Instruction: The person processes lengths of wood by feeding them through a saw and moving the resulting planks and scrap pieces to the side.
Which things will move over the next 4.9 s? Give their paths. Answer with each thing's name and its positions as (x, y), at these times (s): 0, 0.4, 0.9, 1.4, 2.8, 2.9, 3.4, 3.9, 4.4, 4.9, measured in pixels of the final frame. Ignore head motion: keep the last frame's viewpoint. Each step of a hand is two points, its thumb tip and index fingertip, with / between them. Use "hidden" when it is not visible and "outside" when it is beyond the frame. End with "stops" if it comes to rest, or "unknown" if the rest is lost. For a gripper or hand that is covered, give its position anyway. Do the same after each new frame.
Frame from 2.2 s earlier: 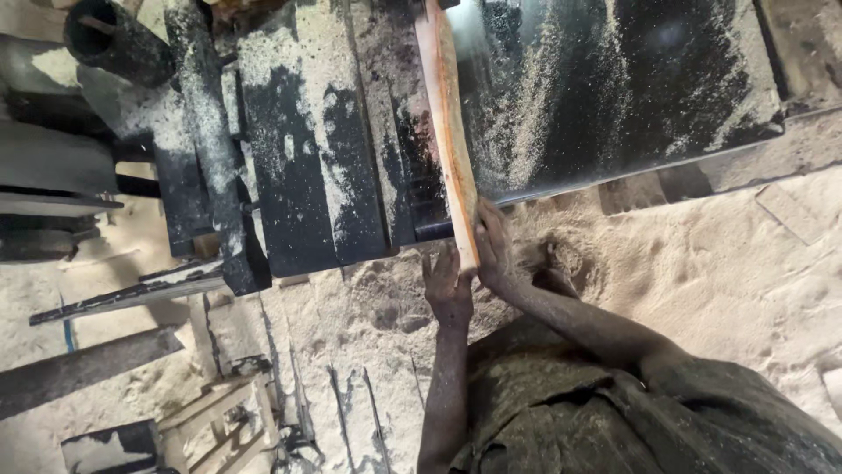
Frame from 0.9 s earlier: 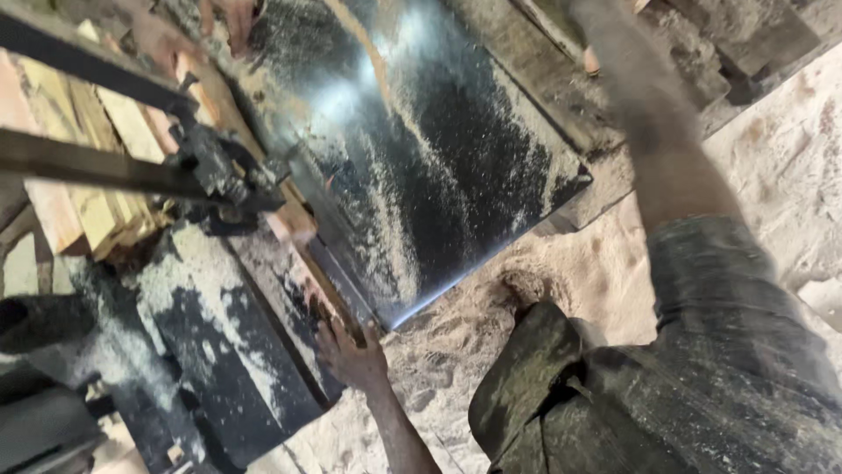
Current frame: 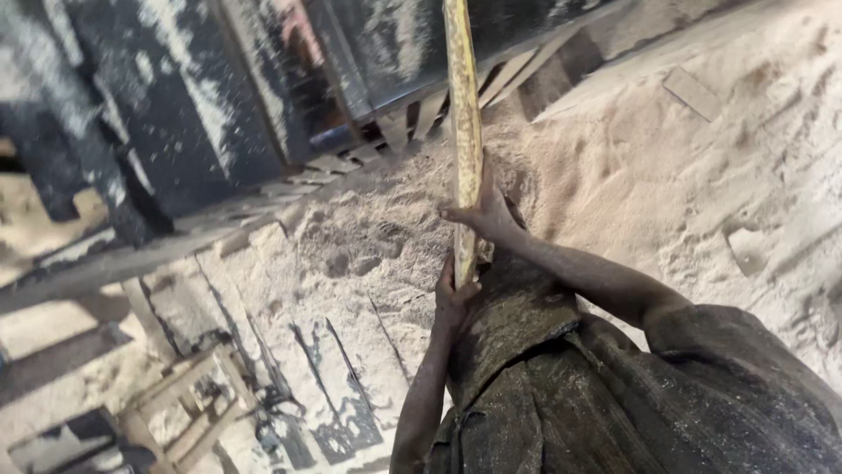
reddish wood slab with bark: hidden hidden hidden outside outside outside outside (402, 140) (353, 66) (351, 26)
narrow tapered plank with bark edge: (463, 132) (372, 104) (346, 47) (338, 18) outside outside outside outside outside outside
left hand: (477, 284)/(462, 251) (420, 237)/(405, 213) (378, 161)/(345, 140) (371, 123)/(336, 105) (334, 100)/(330, 87) (325, 71)/(323, 66) (322, 81)/(300, 66) (450, 278)/(420, 243) (405, 227)/(380, 204) (390, 142)/(377, 143)
right hand: (440, 215)/(490, 144) (365, 163)/(391, 100) (351, 49)/(363, 32) (337, 3)/outside (331, 68)/(331, 27) (332, 51)/(328, 29) outside (453, 288)/(451, 219) (412, 219)/(406, 161) (391, 150)/(384, 89)

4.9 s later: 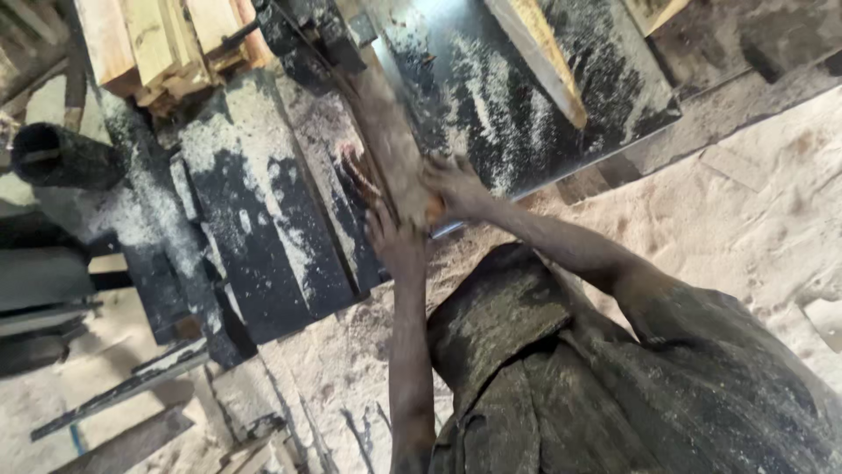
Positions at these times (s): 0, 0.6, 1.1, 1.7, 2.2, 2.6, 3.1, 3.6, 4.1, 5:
reddish wood slab with bark: (388, 132) (365, 108) hidden hidden hidden hidden hidden hidden hidden hidden
narrow tapered plank with bark edge: (539, 55) (509, 64) (467, 195) (468, 38) outside hidden hidden hidden hidden hidden
wide pale plank with a knot: (654, 13) (654, 13) (654, 13) (654, 13) outside (590, 12) (455, 262) (374, 301) (378, 288) (354, 242)
left hand: (426, 221)/(414, 222) (426, 210)/(399, 194) (509, 325)/(481, 276) (491, 325)/(471, 301) (480, 303)/(457, 287) (492, 295)/(477, 275) (493, 346)/(495, 338) (427, 338)/(451, 321) (440, 336)/(455, 326) (427, 303)/(411, 283)
right hand: (427, 228)/(419, 176) (521, 95)/(526, 92) (507, 274)/(493, 272) (509, 73)/(497, 72) (601, 25)/outside (557, 73)/(596, 7) (493, 358)/(525, 294) (450, 331)/(468, 285) (450, 336)/(470, 285) (445, 282)/(463, 243)

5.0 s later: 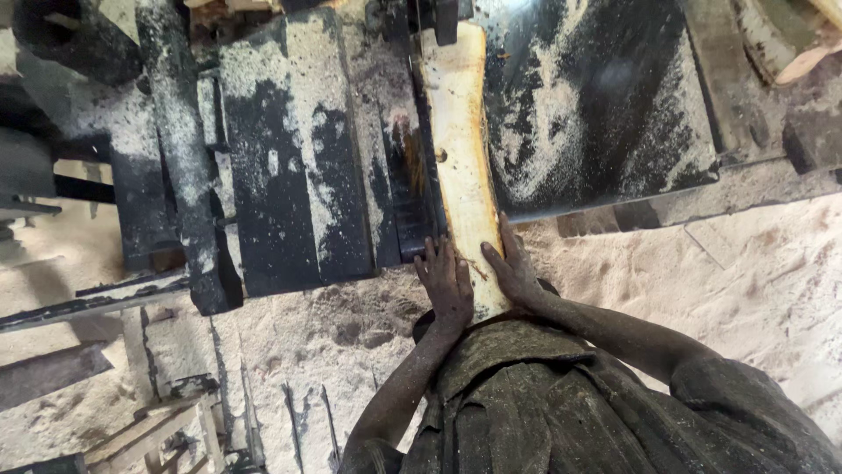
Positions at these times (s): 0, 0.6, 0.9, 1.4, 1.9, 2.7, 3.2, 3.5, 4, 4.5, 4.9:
wide pale plank with a knot: (460, 165) (456, 162) (454, 126) (439, 95) (432, 59) hidden hidden hidden (669, 107) stops
thin pointed yellow plank: hidden hidden hidden hidden hidden (623, 188) (461, 232) (426, 206) (414, 147) (427, 116) (455, 90)
left hand: (461, 260)/(446, 238) (455, 231)/(438, 212) (454, 187)/(439, 170) (448, 145)/(446, 137) (447, 193)/(421, 176) (615, 221)/(589, 168) (469, 353)/(494, 353) (468, 347)/(443, 318) (454, 281)/(416, 254) (445, 245)/(419, 209) (471, 217)/(447, 172)
right hand: (482, 245)/(504, 214) (483, 214)/(497, 186) (483, 169)/(499, 138) (476, 121)/(483, 105) (738, 50)/(772, 39) (695, 210)/(657, 136) (463, 317)/(490, 266) (417, 286)/(448, 230) (401, 214)/(442, 172) (441, 240)/(449, 203) (462, 205)/(476, 166)

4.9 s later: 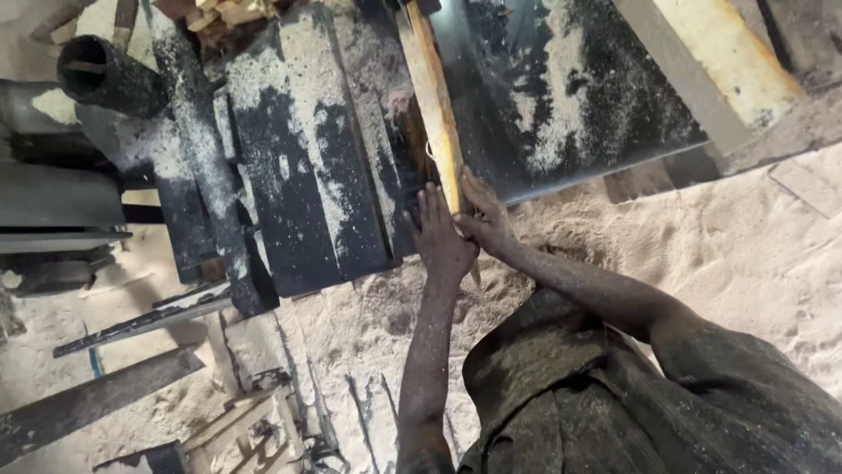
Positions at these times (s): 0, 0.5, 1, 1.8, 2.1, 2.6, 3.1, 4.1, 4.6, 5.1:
wide pale plank with a knot: (717, 63) (717, 63) (638, 81) (457, 215) (429, 187) (424, 156) (431, 147) (445, 91) (439, 19) (633, 130)
thin pointed yellow plank: (432, 105) (419, 80) (390, 105) hidden hidden hidden hidden hidden hidden hidden
left hand: (467, 227)/(435, 186) (449, 173)/(417, 138) (419, 142)/(358, 127) (475, 352)/(475, 317) (448, 307)/(452, 284) (434, 266)/(433, 243) (457, 298)/(438, 276) (443, 206)/(432, 189) (454, 192)/(423, 178) (451, 197)/(423, 183)
right hand: (456, 216)/(466, 175) (434, 161)/(441, 125) (581, 67)/(608, 33) (456, 322)/(487, 255) (431, 276)/(464, 216) (428, 233)/(458, 182) (475, 249)/(480, 219) (513, 112)/(532, 78) (764, 28)/outside outside

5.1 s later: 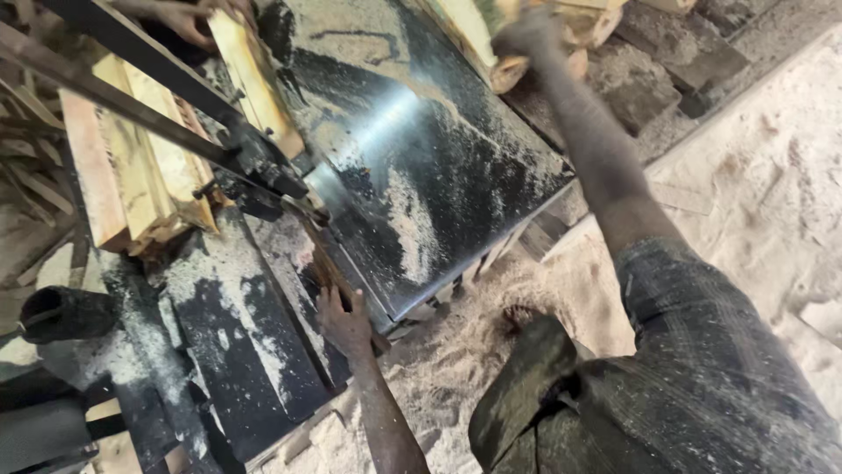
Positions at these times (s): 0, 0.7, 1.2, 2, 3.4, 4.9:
thick yellow timber with greenish bark: (474, 37) (371, 321) (370, 381) (463, 363) (326, 296) hidden
left hand: (362, 291)/(335, 289) (486, 382)/(428, 359) (432, 443)/(445, 409) (505, 440)/(452, 411) (431, 385)/(381, 361) (405, 446)/(386, 442)
right hand: (499, 51)/(527, 15) (463, 376)/(465, 343) outside/(445, 415) outside/(513, 392) (389, 373)/(393, 303) unknown

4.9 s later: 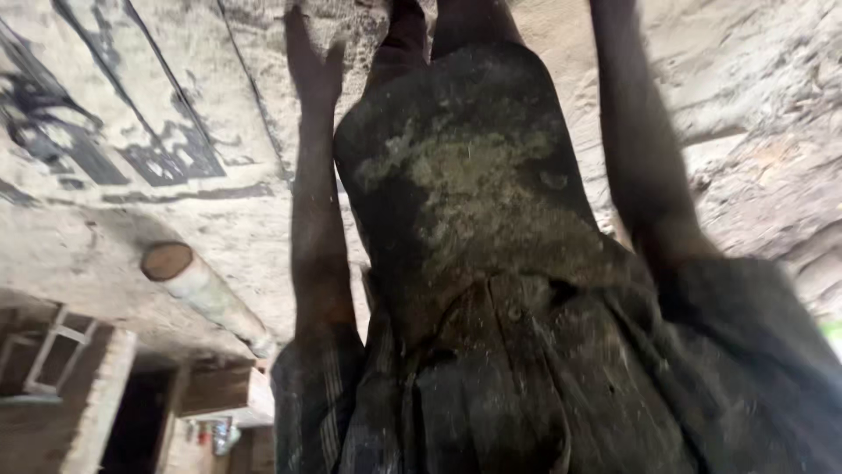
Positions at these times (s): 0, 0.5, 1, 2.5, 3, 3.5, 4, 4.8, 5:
left hand: (349, 6)/outside (371, 146)/(362, 142) (459, 48)/(465, 5) (387, 12)/outside (436, 50)/(417, 16) outside outside (469, 166)/(452, 112) (444, 103)/(418, 59)

